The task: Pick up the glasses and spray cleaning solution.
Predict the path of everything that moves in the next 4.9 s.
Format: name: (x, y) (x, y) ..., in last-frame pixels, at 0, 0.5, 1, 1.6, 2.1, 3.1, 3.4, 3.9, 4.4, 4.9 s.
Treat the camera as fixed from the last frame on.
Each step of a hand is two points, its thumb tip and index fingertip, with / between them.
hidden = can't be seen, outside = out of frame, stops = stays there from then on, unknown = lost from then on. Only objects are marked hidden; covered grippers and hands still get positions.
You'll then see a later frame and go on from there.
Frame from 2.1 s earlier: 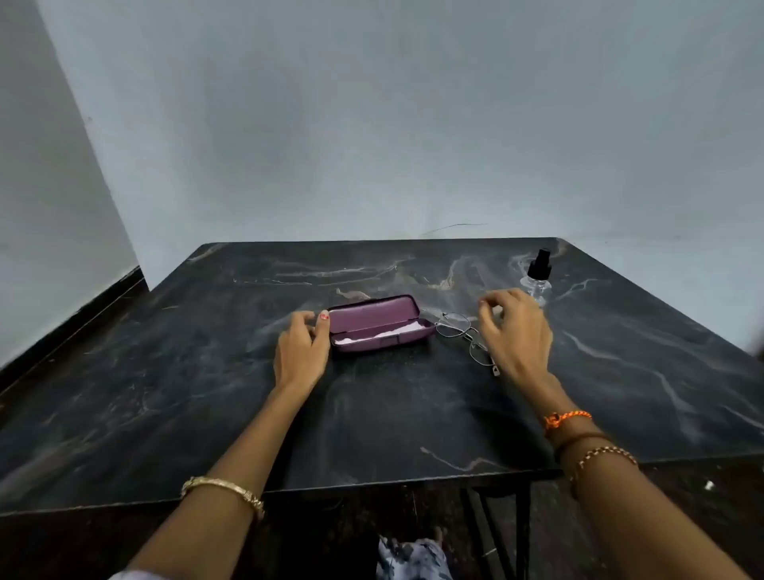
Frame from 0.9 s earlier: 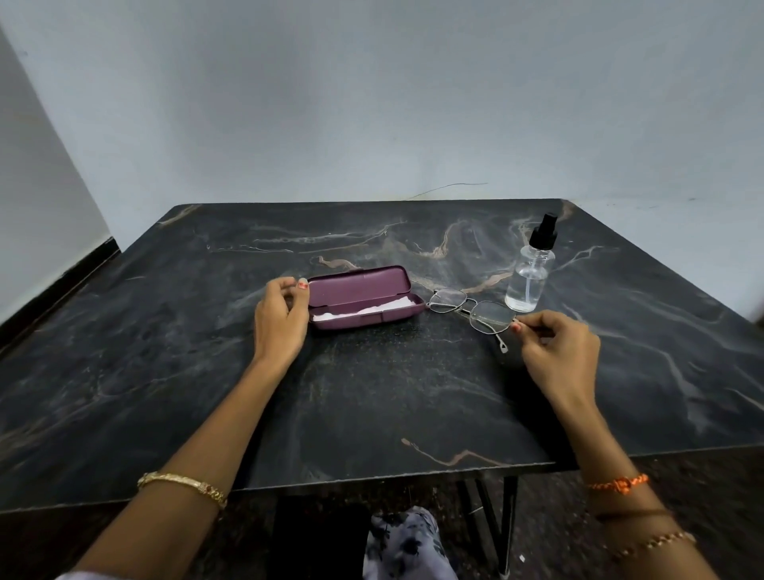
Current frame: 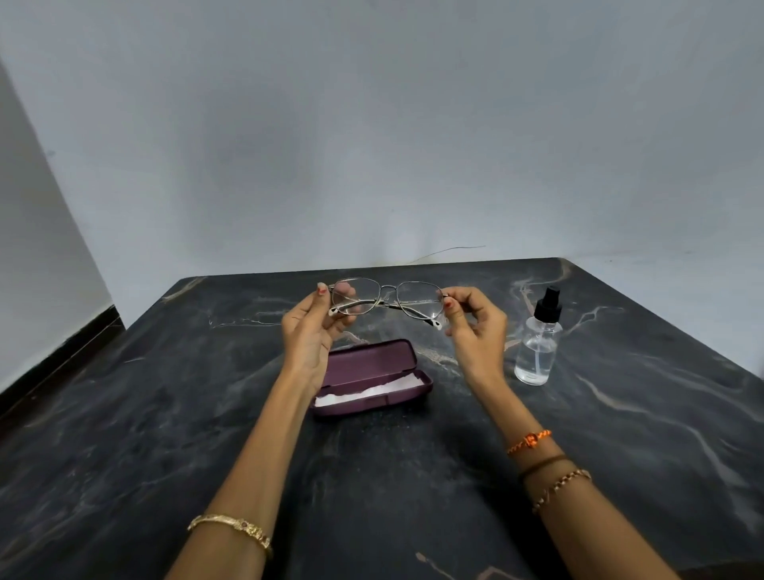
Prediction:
wire-frame glasses: (387, 298) (402, 311) (421, 310) (420, 313) (417, 287) (483, 272) (492, 286) stops
clear spray bottle with black nozzle: (540, 342) (540, 342) (540, 342) (540, 342) (540, 342) (543, 327) (531, 324) (527, 328) (526, 327) (544, 324)
left hand: (330, 286)/(348, 289) (347, 292)/(352, 292) (362, 294)/(372, 298) (366, 300)/(378, 305) (362, 298)/(372, 296) (434, 270)/(441, 269) (444, 276)/(448, 274) stops
right hand: (443, 296)/(439, 290) (468, 300)/(463, 300) (480, 294)/(480, 287) (480, 292)/(480, 288) (527, 294)/(543, 262) (516, 326)/(545, 274) (503, 323)/(527, 269) (503, 323)/(517, 273) (501, 322)/(521, 271) (523, 316)/(554, 268)

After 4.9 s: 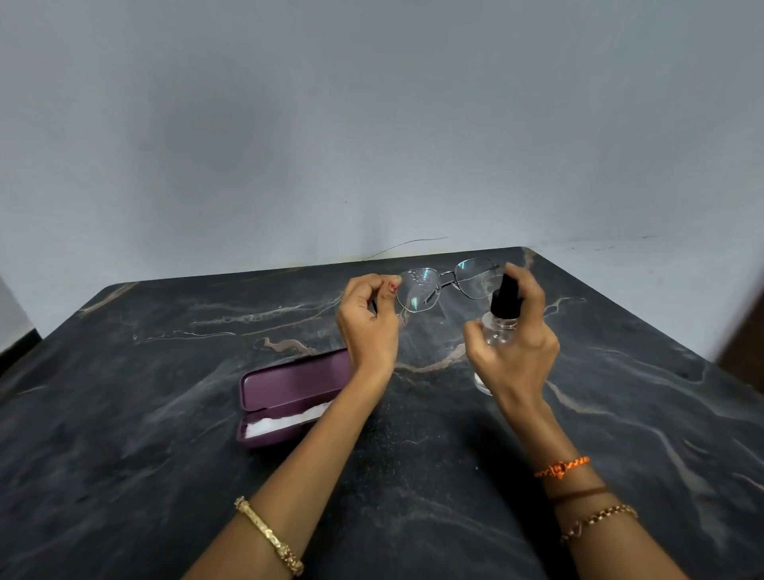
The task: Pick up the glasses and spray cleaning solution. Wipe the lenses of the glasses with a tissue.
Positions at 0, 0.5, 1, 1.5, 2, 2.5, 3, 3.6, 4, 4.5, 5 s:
wire-frame glasses: (446, 282) (435, 275) (431, 270) (420, 265) (248, 285) (266, 307) (265, 309) (274, 312) (288, 313) (303, 316) (313, 327)
clear spray bottle with black nozzle: (498, 329) (511, 327) (488, 340) (493, 339) (486, 351) stops
white tissue: (288, 420) (288, 420) (288, 420) (288, 420) (288, 420) (260, 429) (269, 420) (312, 344) (313, 327) (305, 334) (288, 342)
left hand: (391, 277)/(397, 275) (380, 271)/(386, 269) (372, 266)/(377, 267) (359, 267)/(368, 265) (173, 314)/(183, 300) (193, 325)/(207, 317) (196, 325)/(208, 319) (201, 323)/(218, 319) (217, 329)/(234, 323) (231, 329)/(246, 322) (243, 333)/(263, 326)
right hand: (476, 319)/(508, 264) (492, 315)/(531, 264) (466, 331)/(508, 280) (467, 326)/(513, 281) (400, 325)/(396, 323) (340, 396)/(370, 375) (346, 376)/(351, 385) (385, 309)/(365, 312) (394, 294)/(367, 293) (356, 319)/(357, 303) (348, 317)/(347, 314)

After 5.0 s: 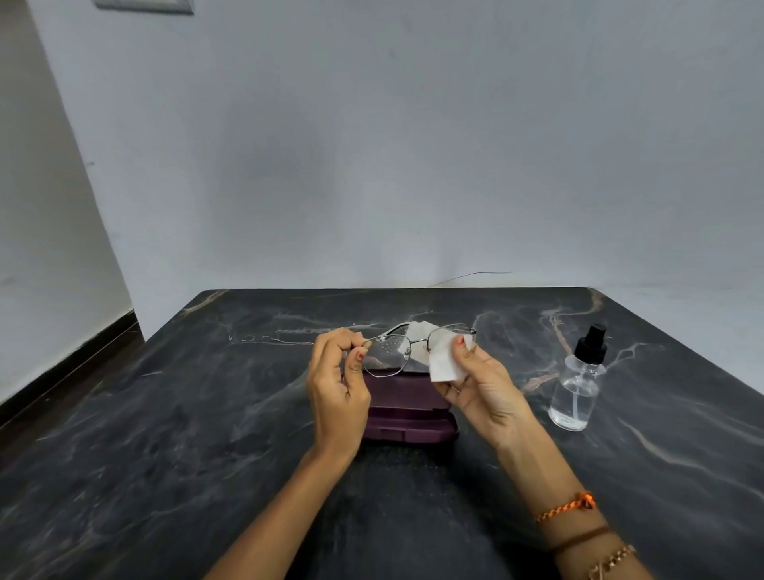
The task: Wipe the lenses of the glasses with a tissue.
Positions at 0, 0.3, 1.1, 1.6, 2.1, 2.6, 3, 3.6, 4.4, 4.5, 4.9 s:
wire-frame glasses: (415, 344) (422, 347) (418, 343) (426, 347) (431, 349) (427, 348) (433, 353) (443, 355) (454, 362) (444, 360) (432, 349)
white tissue: (438, 352) (445, 350) (450, 348) (458, 353) (471, 345) (466, 348) (466, 348) (487, 347) (490, 354) (474, 358) (474, 368)
left hand: (357, 343)/(369, 339) (361, 344)/(373, 341) (357, 342)/(368, 340) (371, 344)/(381, 342) (376, 349)/(386, 347) (370, 342)/(384, 339) (380, 352)/(392, 344) (388, 358)/(399, 354) (401, 365)/(410, 361) (393, 361)/(402, 356) (373, 349)/(385, 343)
right hand: (445, 339)/(440, 336) (452, 338)/(441, 335) (463, 334)/(449, 329) (461, 344)/(449, 330) (484, 323)/(464, 325) (462, 331)/(456, 332) (465, 336)/(454, 331) (489, 334)/(466, 326) (481, 326)/(477, 331) (469, 339)/(465, 330) (455, 356)/(461, 337)

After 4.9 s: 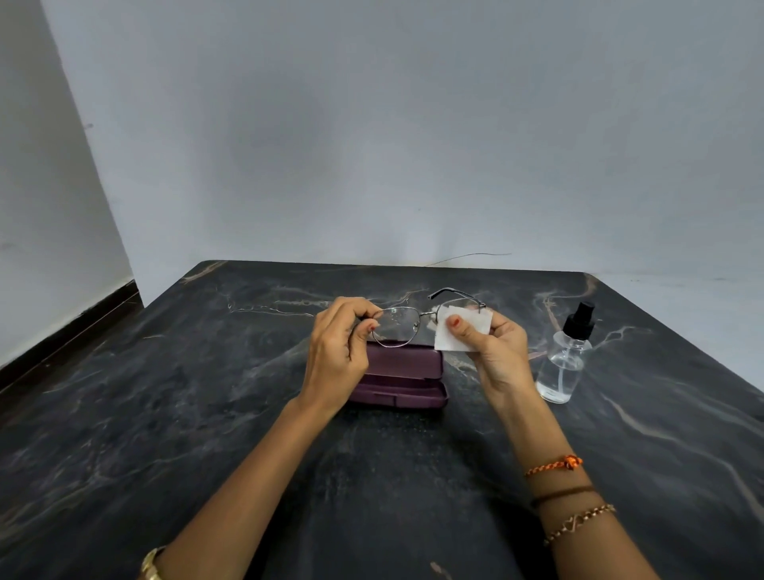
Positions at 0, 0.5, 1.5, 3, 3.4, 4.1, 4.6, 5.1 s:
wire-frame glasses: (425, 318) (434, 323) (403, 278) (438, 293) (451, 291) (460, 299) (451, 301) (461, 305)
white tissue: (462, 328) (470, 322) (441, 326) (413, 324) (432, 314) (429, 320) (421, 326) (425, 320)
left hand: (369, 316)/(380, 311) (380, 323)/(390, 324) (358, 309)/(364, 304) (387, 322)/(392, 313) (404, 333)/(411, 321) (397, 328)/(404, 319) (387, 324)/(394, 316) (400, 329)/(407, 326)
right hand: (447, 325)/(454, 309) (474, 315)/(460, 305) (468, 307)/(445, 307) (421, 319)/(400, 308) (442, 328)/(423, 305) (425, 318)/(417, 307) (412, 324)/(409, 324) (419, 316)/(412, 311)

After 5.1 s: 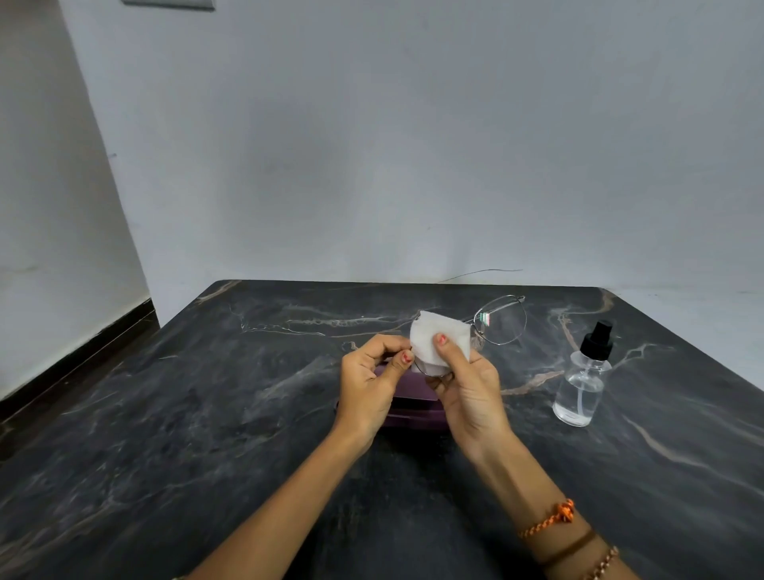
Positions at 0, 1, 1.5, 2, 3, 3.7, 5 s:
wire-frame glasses: (474, 325) (479, 331) (471, 330) (481, 330) (476, 327) (471, 326) (424, 283)
white tissue: (438, 341) (441, 349) (444, 351) (450, 343) (441, 356) (437, 345) (489, 331)
left hand: (412, 350)/(419, 347) (417, 350)/(421, 335) (404, 332)/(412, 330) (424, 353)/(422, 332) (414, 343)/(423, 337) (423, 356)/(417, 333) (380, 324)/(383, 308)
right hand: (432, 337)/(424, 332) (428, 348)/(420, 341) (437, 343)/(436, 348) (442, 336)/(432, 331) (426, 355)/(427, 344) (433, 349)/(412, 335) (481, 318)/(480, 322)

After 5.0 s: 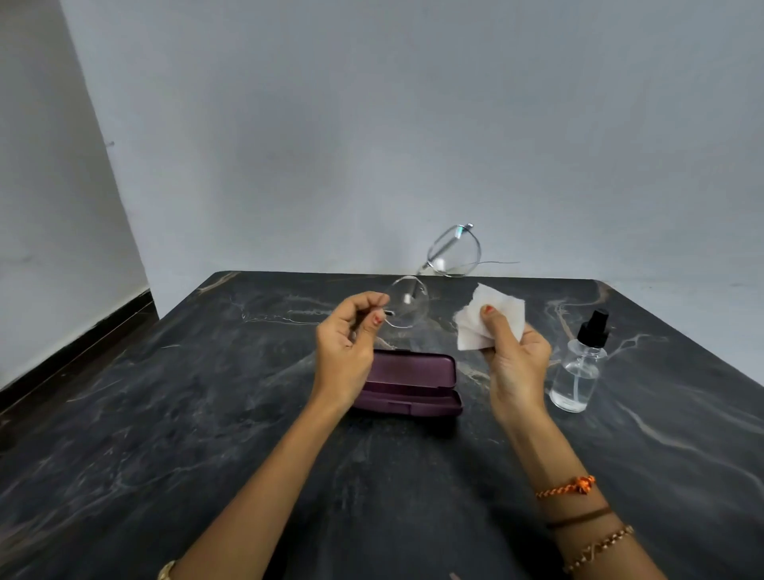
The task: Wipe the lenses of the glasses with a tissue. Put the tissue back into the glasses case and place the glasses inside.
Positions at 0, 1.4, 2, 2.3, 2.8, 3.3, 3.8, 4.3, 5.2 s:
wire-frame glasses: (426, 271) (409, 296) (437, 322) (438, 327) (436, 332) (428, 329) (433, 331) (410, 339) (230, 413)
white tissue: (489, 318) (489, 388) stops
left hand: (383, 312)/(386, 296) (356, 319)/(364, 303) (382, 326)/(389, 317) (384, 327)/(395, 318) (382, 328)/(394, 319) (374, 320)/(385, 315) (381, 322)/(394, 315) (356, 319)/(362, 315) (186, 397)/(186, 385)
right hand: (481, 307)/(480, 310) (499, 366)/(498, 342) (501, 313)/(489, 297) (496, 314)/(484, 303) (489, 312)/(478, 307) (485, 318)/(477, 312) (494, 315)/(484, 305) (461, 328)/(456, 325) (282, 413)/(278, 398)

